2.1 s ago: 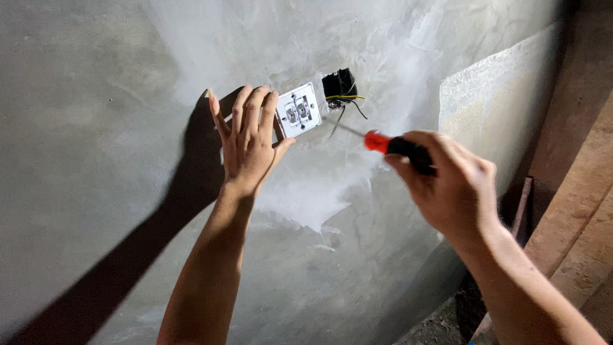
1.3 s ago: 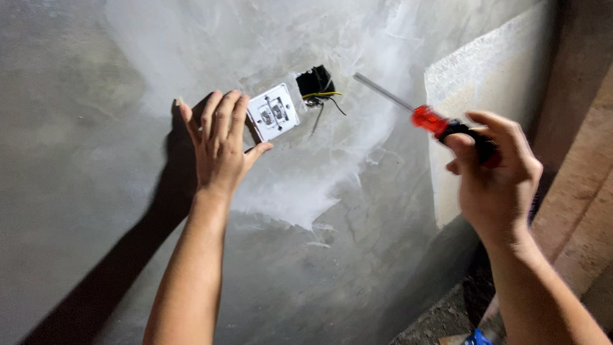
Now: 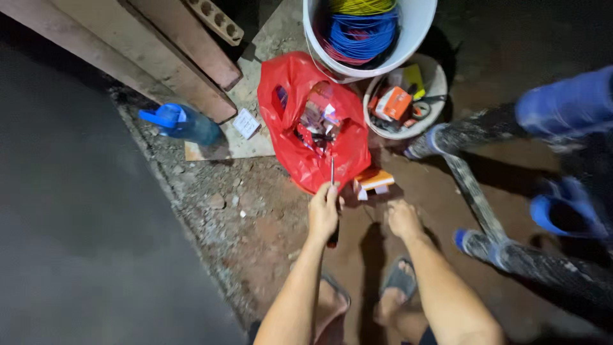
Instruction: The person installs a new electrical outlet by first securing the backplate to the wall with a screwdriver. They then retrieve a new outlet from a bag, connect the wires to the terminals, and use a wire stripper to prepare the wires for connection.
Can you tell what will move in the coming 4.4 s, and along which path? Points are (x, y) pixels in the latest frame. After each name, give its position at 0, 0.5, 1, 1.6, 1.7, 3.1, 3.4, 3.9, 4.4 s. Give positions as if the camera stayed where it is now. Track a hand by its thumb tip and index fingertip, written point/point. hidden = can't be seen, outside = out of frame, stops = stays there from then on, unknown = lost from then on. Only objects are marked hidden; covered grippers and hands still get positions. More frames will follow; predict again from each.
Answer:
red and black screwdriver: (332, 203) (327, 218) (324, 219) outside outside hidden hidden hidden hidden
small orange and white box: (374, 181) (387, 196) (377, 183) hidden hidden hidden hidden hidden hidden
left hand: (334, 187)/(340, 185) (327, 203)/(333, 203) (320, 203)/(326, 203) outside outside unknown
right hand: (390, 206)/(388, 199) (384, 197)/(385, 198) (387, 180)/(386, 178) outside/(85, 336) outside unknown

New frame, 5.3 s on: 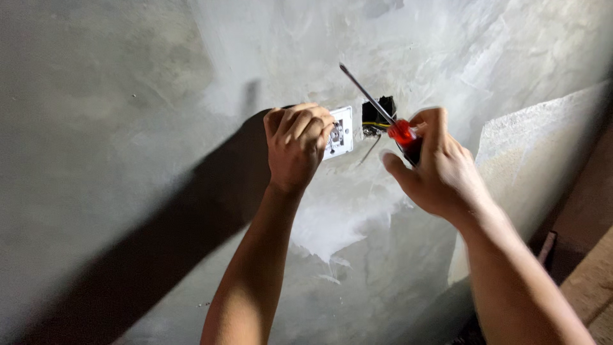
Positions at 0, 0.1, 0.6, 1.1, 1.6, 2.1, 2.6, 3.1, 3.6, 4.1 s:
red and black screwdriver: (399, 130) (409, 151) (404, 162) (384, 155) (376, 149) (381, 149) (366, 152) (382, 138) (369, 142) (372, 148)
white electrical outlet: (332, 135) (334, 133) (332, 134) (332, 136) (330, 137) (328, 138) (316, 139) stops
dark mounting screw: hidden hidden (335, 122) (335, 123) (335, 125) (332, 125) (316, 132) (320, 126) (308, 129) (306, 133)
left hand: (331, 118)/(328, 118) (333, 119)/(330, 117) (333, 119)/(331, 118) (334, 121)/(330, 122) (333, 123)/(330, 122) (330, 122)/(330, 117) (358, 161)/(371, 135) (365, 143)/(390, 125) (360, 143)/(380, 127) (367, 142)/(377, 123)
right hand: (390, 152)/(416, 123) (404, 174)/(417, 143) (408, 187)/(416, 159) (403, 174)/(396, 147) (397, 188)/(403, 150) (394, 182)/(414, 140) (376, 170)/(398, 145) (398, 154)/(415, 127) (372, 175)/(384, 139) (373, 173)/(385, 141)

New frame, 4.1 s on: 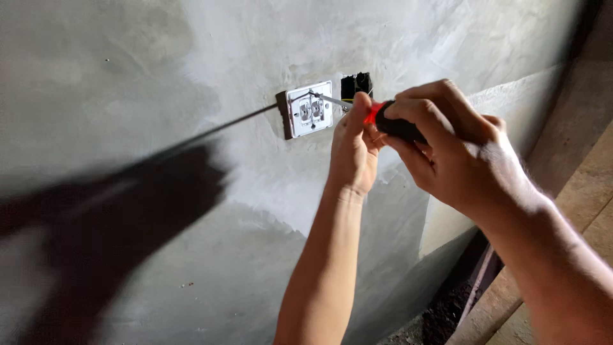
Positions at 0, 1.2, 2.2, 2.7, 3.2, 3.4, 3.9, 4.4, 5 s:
red and black screwdriver: (374, 113) (371, 104) (361, 113) (368, 107) (371, 106) (368, 100) (365, 101) stops
left hand: (366, 109)/(375, 91) (347, 106)/(376, 103) (344, 96)/(371, 101) (355, 106)/(372, 99) (355, 111)/(374, 109) (351, 102)/(374, 101) (322, 130)/(303, 83) (314, 136)/(304, 89) (313, 138)/(304, 88)
right hand: (380, 134)/(396, 100) (370, 144)/(389, 103) (375, 142)/(378, 111) (380, 139)/(400, 86) (382, 127)/(397, 87) (381, 119)/(395, 90) (382, 128)/(393, 91) (374, 126)/(389, 93) (365, 126)/(380, 95)

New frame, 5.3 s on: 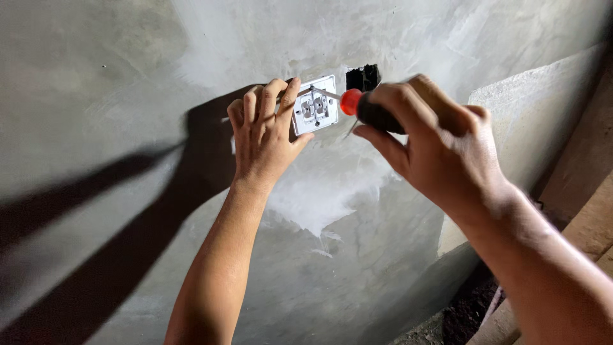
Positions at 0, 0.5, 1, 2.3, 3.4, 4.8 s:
red and black screwdriver: (352, 102) (359, 96) (356, 103) (359, 142) (360, 141) (350, 114)
right hand: (361, 120)/(382, 93) (367, 123)/(397, 77) (361, 135)/(388, 90) (381, 164)/(370, 154) (370, 164)/(391, 137) (360, 150)/(363, 118)

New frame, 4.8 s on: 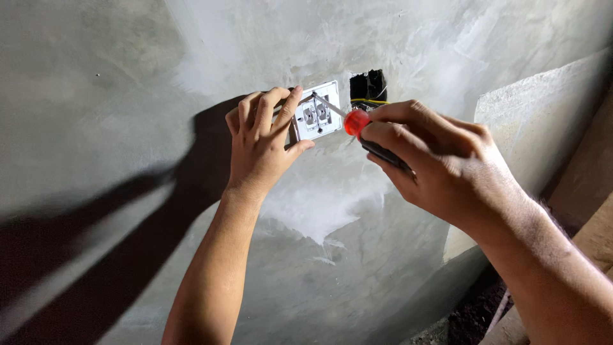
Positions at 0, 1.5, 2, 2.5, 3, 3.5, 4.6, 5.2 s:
red and black screwdriver: (356, 123) (488, 170) (507, 255) (452, 162) (405, 105) (418, 99) (404, 78) (392, 96)
white electrical outlet: (317, 112) (300, 113) stops
dark mounting screw: (314, 94) (302, 95) stops
yellow wire: (369, 101) (369, 101) (369, 109) (369, 117) (373, 115) (381, 108) (381, 93) (367, 111)
left hand: (312, 148)/(301, 91) (333, 147)/(321, 123) (370, 98)/(369, 88) (362, 97)/(364, 111) (361, 102)/(367, 109) (363, 100)/(359, 105) (353, 109)/(359, 103) (345, 124)/(351, 121)
right hand: (365, 159)/(369, 128) (498, 187)/(526, 187) (529, 273)/(540, 279) (437, 181)/(441, 153) (373, 120)/(388, 122) (381, 111)/(396, 110) (378, 86)/(392, 85) (369, 107)/(389, 105)

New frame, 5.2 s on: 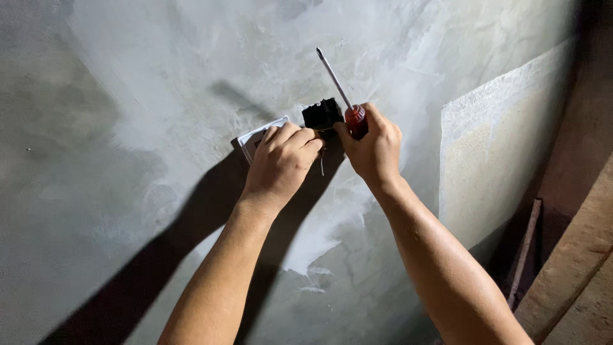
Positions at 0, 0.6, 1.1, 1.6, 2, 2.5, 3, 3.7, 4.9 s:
red and black screwdriver: (354, 114) (347, 103) (379, 103) (359, 123) (353, 111) (365, 102) (364, 108) (357, 125) (434, 179)
yellow wire: (322, 135) (327, 141) (333, 146) stops
black wire: (322, 163) (322, 163) (322, 163) (336, 130) (336, 127) hidden hidden (326, 123) (342, 125)
left hand: (313, 147)/(318, 144) (319, 128)/(319, 142) (313, 116)/(315, 116) (327, 105)/(326, 118) (320, 133)/(322, 137) (325, 113)/(322, 124) (322, 112)/(320, 123) (311, 126)/(312, 120) (316, 143)/(307, 134)
right hand: (335, 127)/(353, 123) (329, 118)/(343, 115) (347, 116)/(348, 109) (336, 137)/(347, 138) (337, 117)/(352, 118) (341, 120)/(354, 124) (346, 117)/(354, 123) (339, 129)/(348, 124) (410, 176)/(410, 177)

